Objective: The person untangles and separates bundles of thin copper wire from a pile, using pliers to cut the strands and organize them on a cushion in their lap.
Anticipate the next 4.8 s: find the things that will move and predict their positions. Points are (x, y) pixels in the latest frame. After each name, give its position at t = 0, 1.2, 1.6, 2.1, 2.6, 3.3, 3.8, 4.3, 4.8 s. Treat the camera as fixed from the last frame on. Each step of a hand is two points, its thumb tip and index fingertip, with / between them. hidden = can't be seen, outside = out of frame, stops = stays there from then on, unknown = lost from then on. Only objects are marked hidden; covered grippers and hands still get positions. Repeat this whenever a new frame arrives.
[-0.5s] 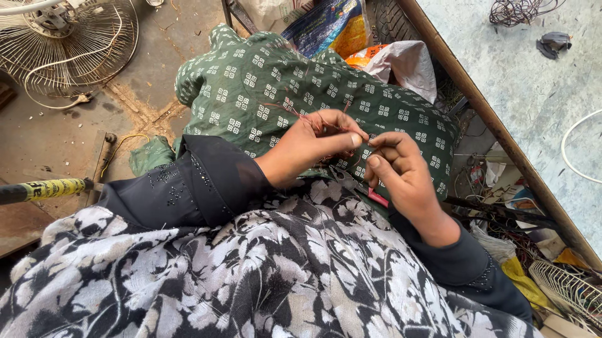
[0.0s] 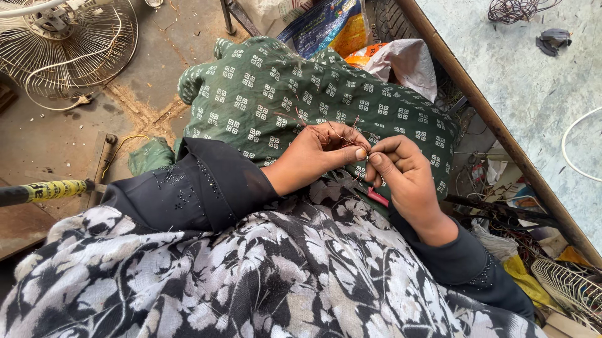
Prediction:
tangled bundle of thin copper wire: (337, 140) (334, 131) (331, 131) (329, 131) (328, 129) (332, 133) (330, 149) (332, 139) (328, 133)
left hand: (361, 153)/(367, 149) (345, 151)/(342, 147) (347, 148)/(345, 147) (336, 143)/(334, 142) (335, 141)/(332, 141) (347, 154)/(350, 150) (350, 147)/(353, 154) (351, 159)/(352, 154) (352, 155)/(349, 148)
right hand: (376, 157)/(372, 153) (406, 137)/(399, 141) (405, 150)/(392, 134) (445, 146)/(429, 150) (406, 157)/(426, 115) (370, 154)/(375, 148) (370, 154)/(372, 149) (370, 160)/(363, 156) (376, 167)/(375, 140)

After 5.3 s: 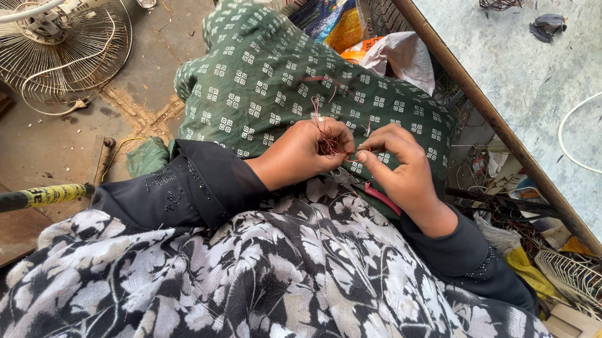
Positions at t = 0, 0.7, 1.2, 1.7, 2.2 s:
tangled bundle of thin copper wire: (326, 142) (331, 154) (319, 141) (313, 139) (316, 136)
left hand: (344, 159)/(346, 153) (345, 171)/(341, 166) (331, 127)/(328, 122) (334, 117)/(340, 115) (338, 117)/(345, 115)
right hand: (363, 155)/(365, 148) (483, 110)/(475, 114) unknown

